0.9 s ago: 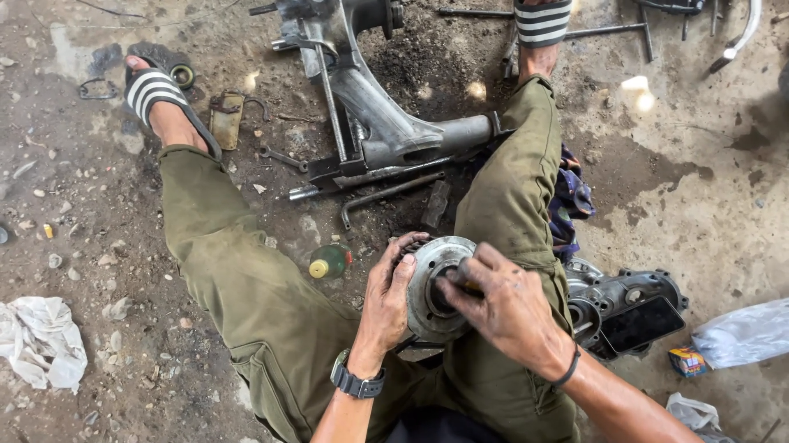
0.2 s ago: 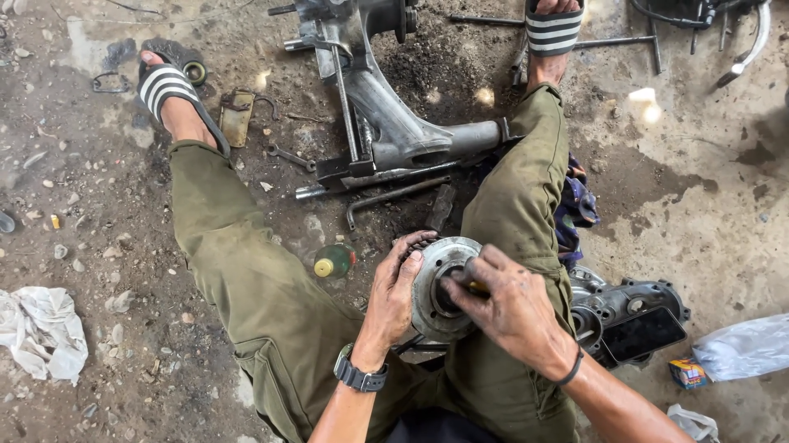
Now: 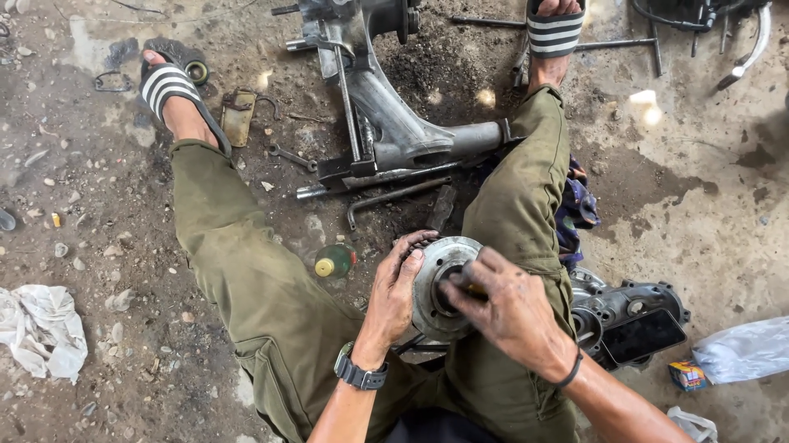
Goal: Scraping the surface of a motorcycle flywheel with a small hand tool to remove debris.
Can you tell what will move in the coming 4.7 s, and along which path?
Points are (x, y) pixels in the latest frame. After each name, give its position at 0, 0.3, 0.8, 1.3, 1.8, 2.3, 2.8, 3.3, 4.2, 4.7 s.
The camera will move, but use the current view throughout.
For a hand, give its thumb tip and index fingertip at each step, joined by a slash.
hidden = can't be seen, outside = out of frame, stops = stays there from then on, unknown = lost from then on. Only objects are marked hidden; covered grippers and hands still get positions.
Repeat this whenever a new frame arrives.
small yellow-handled scraping tool: (471, 284) (476, 278) (474, 281) (476, 279) (473, 280) (474, 280) (476, 280) (475, 282) (490, 293) (510, 288)
left hand: (418, 250)/(438, 235) (420, 248)/(440, 235) (419, 248)/(439, 235) (419, 248)/(438, 235) (418, 247)/(438, 235) (419, 250)/(438, 236) (420, 249)/(438, 235) (419, 249)/(440, 235) (411, 291)/(419, 256) (419, 291)/(403, 260)
right hand: (447, 289)/(459, 284) (453, 279)/(469, 274) (449, 282)/(472, 283) (449, 278)/(471, 278) (449, 280)/(467, 277) (446, 280)/(469, 281) (448, 280)/(463, 273) (450, 283)/(470, 282) (462, 291)/(474, 283) (486, 278)/(497, 274)

